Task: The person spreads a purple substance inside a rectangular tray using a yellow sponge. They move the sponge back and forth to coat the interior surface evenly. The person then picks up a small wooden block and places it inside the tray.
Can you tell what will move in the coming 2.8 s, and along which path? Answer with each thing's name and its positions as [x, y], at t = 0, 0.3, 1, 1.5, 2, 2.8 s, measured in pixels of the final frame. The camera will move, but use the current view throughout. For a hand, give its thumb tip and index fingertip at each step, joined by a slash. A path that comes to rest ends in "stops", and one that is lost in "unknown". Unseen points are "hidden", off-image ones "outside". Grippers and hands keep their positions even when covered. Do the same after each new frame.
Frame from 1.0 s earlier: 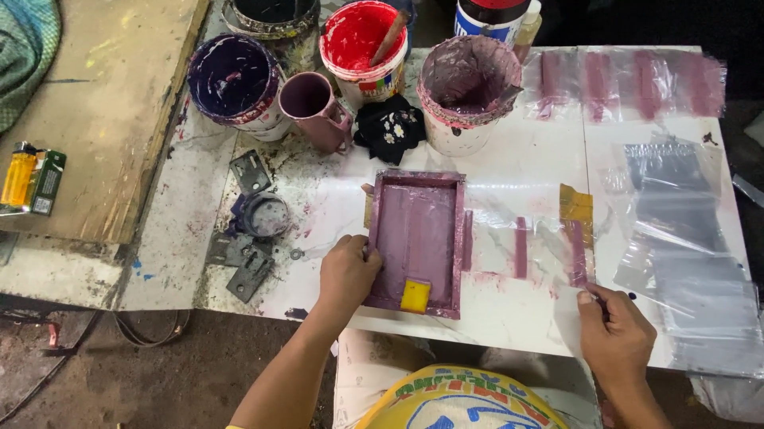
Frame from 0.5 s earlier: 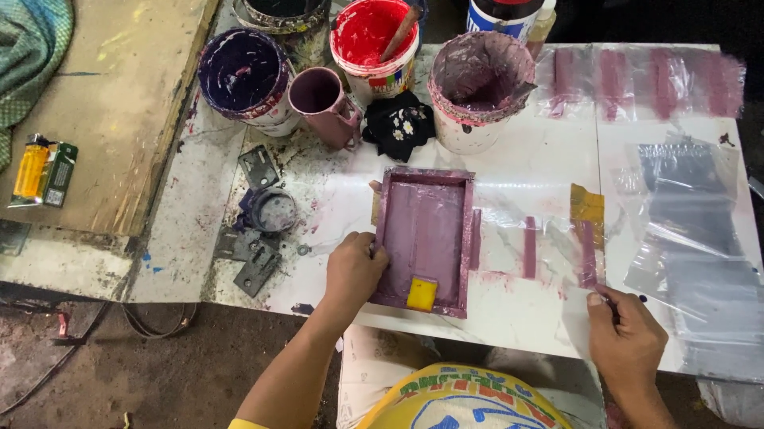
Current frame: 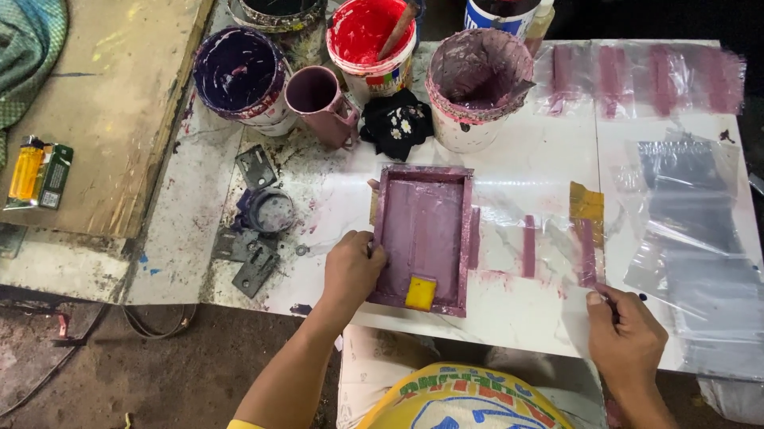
left hand: [375, 252]/[368, 258] [375, 250]/[370, 256] [374, 244]/[369, 248] [370, 242]/[367, 238] [374, 241]/[368, 246] [375, 243]/[368, 246]

